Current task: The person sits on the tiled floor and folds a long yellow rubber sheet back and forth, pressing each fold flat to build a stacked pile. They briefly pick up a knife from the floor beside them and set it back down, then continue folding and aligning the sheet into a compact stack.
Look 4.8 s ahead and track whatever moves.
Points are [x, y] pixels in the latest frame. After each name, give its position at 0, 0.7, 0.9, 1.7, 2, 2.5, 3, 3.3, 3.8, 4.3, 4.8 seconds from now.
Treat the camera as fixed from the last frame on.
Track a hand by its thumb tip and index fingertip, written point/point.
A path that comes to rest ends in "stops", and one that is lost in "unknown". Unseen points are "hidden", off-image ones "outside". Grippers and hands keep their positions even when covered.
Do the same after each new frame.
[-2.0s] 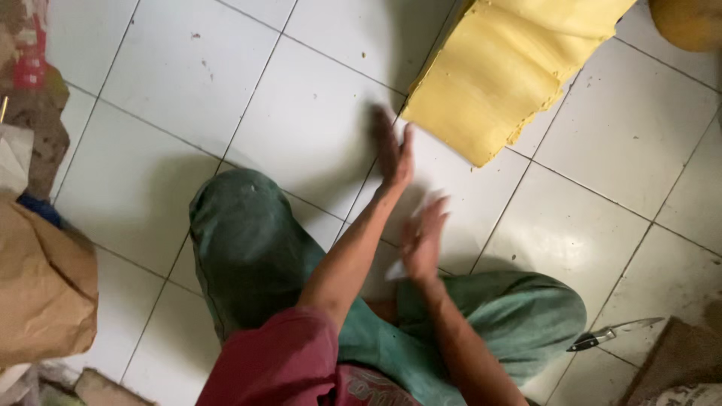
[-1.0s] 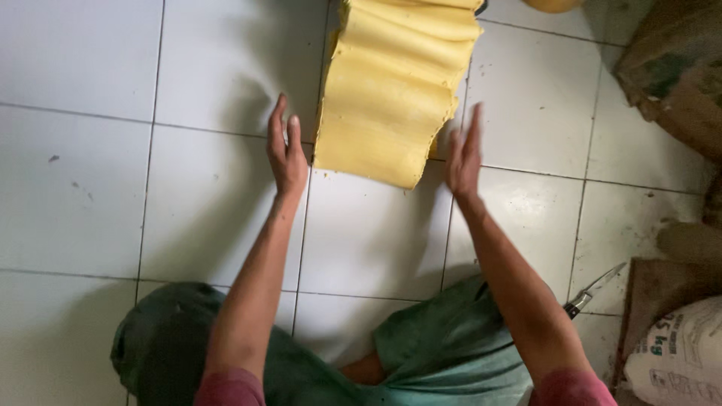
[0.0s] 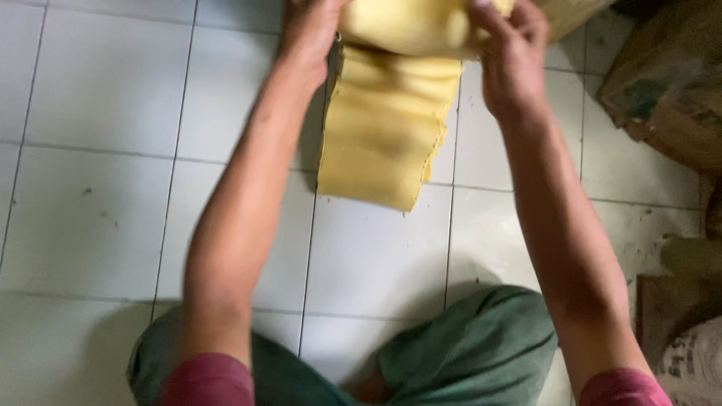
long yellow sheet: [389, 96] [393, 87] [391, 89] [391, 89] [391, 89] [396, 83] [409, 78] [411, 91] stops
black-handled knife: [596, 315] [596, 315] [596, 315] [596, 315] [596, 315] [596, 315] [596, 315] [596, 315] [594, 303] [574, 296] [484, 92]
right hand: [472, 16]/[468, 20] [452, 201]/[465, 184] [469, 193]/[483, 184] [409, 215]/[419, 194] [412, 214]/[419, 198] [412, 211]/[420, 197] [407, 210]/[414, 196] [430, 202]/[440, 187] [545, 292]/[559, 283] [563, 298]/[560, 308] [462, 99]/[446, 108]

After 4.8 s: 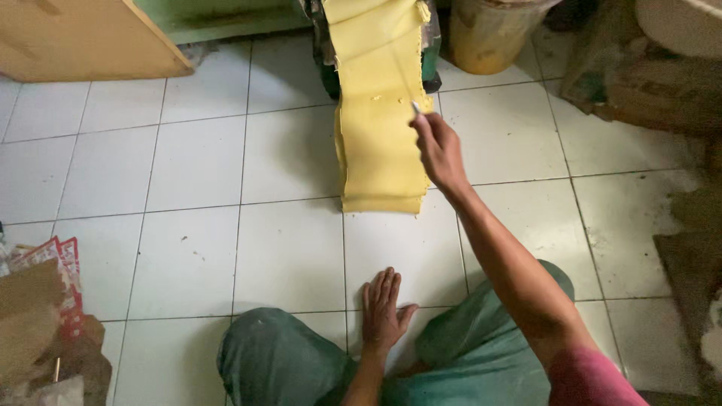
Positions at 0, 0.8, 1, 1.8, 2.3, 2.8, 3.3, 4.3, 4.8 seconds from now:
long yellow sheet: [382, 113] [382, 113] [382, 113] [382, 113] [382, 113] [392, 126] [401, 123] [391, 135] [377, 160]
black-handled knife: [414, 104] [348, 35] [342, 30] [352, 28] [557, 193] [573, 245] [591, 305] stops
left hand: [416, 305]/[396, 273] [416, 309]/[396, 278] [417, 309]/[397, 278] [418, 308]/[399, 277] [403, 282]/[394, 265] [373, 127]/[358, 109] [363, 141]/[352, 120] [349, 119]/[364, 118] [348, 216]/[351, 209]
right hand: [422, 117]/[417, 128] [349, 45]/[350, 70] [348, 35]/[347, 63] [368, 39]/[359, 64] [565, 212]/[569, 218] [580, 250]/[606, 238] [445, 121]/[446, 113] [428, 107]/[408, 111] [404, 124]/[385, 129]

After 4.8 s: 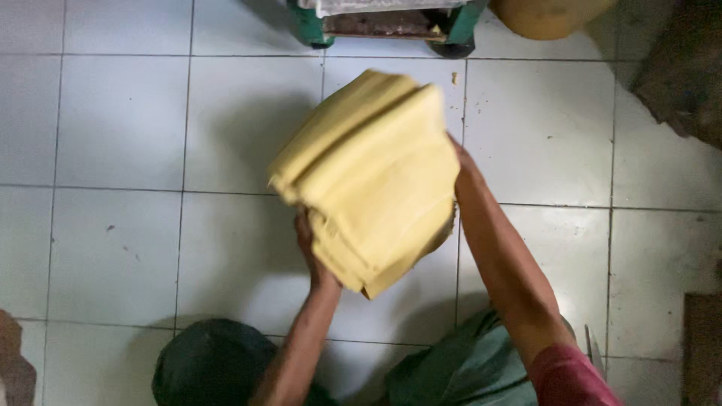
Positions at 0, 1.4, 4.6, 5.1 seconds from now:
long yellow sheet: [370, 180] [345, 225] [388, 206] [388, 206]
left hand: [327, 213]/[332, 198] [256, 173]/[283, 173] unknown
right hand: [415, 103]/[388, 102] [423, 269]/[438, 252] [466, 191]/[470, 179] [460, 192]/[473, 171]

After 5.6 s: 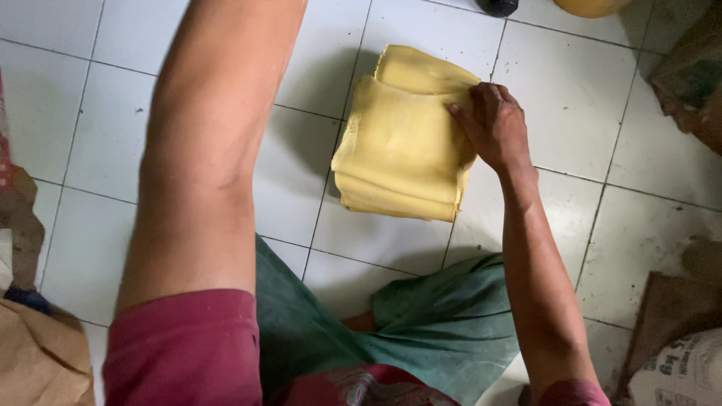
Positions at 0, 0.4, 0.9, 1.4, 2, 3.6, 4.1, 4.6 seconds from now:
long yellow sheet: [406, 135] [410, 135] [409, 137] [414, 138] [420, 129] hidden hidden [444, 49]
left hand: outside [388, 83]/[369, 81] [367, 90]/[371, 85] [386, 92]/[380, 87] [410, 46]/[412, 13] unknown
right hand: [453, 109]/[475, 92] [456, 105]/[465, 89] [469, 108]/[469, 98] [459, 121]/[467, 103] [500, 60]/[515, 38] unknown

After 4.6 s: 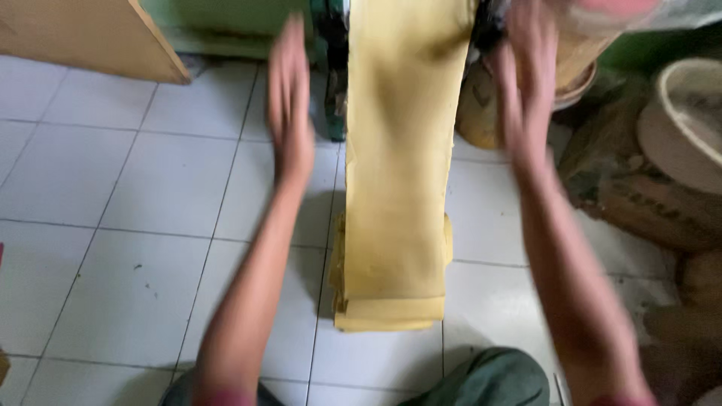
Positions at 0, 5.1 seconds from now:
long yellow sheet: [397, 192] [389, 219]
right hand: [507, 110]/[510, 81] [438, 274]/[430, 276]

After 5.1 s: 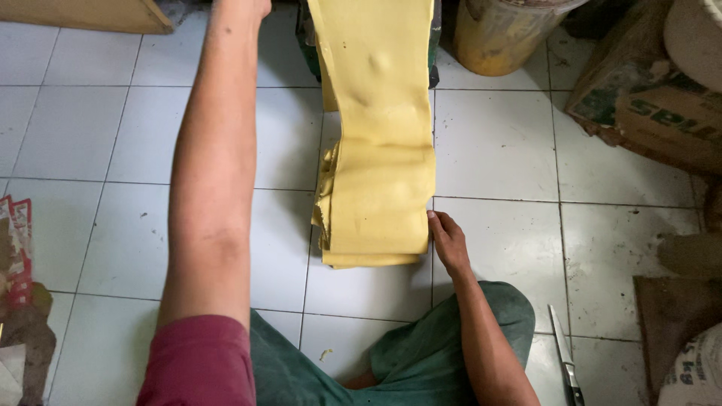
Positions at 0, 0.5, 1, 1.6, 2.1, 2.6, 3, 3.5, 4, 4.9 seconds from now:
long yellow sheet: [378, 158] [379, 158] [377, 174] [374, 185] [368, 183] [349, 231] [338, 253] [338, 253] [338, 253] [340, 208]
right hand: [431, 213]/[426, 216] [431, 214]/[426, 216] [443, 202]/[443, 200] [438, 180]/[424, 171] [429, 178]/[418, 171] [418, 236]/[415, 226] [441, 252]/[438, 244] [393, 335]/[393, 329] [346, 368]/[332, 357] [371, 211]/[364, 201]

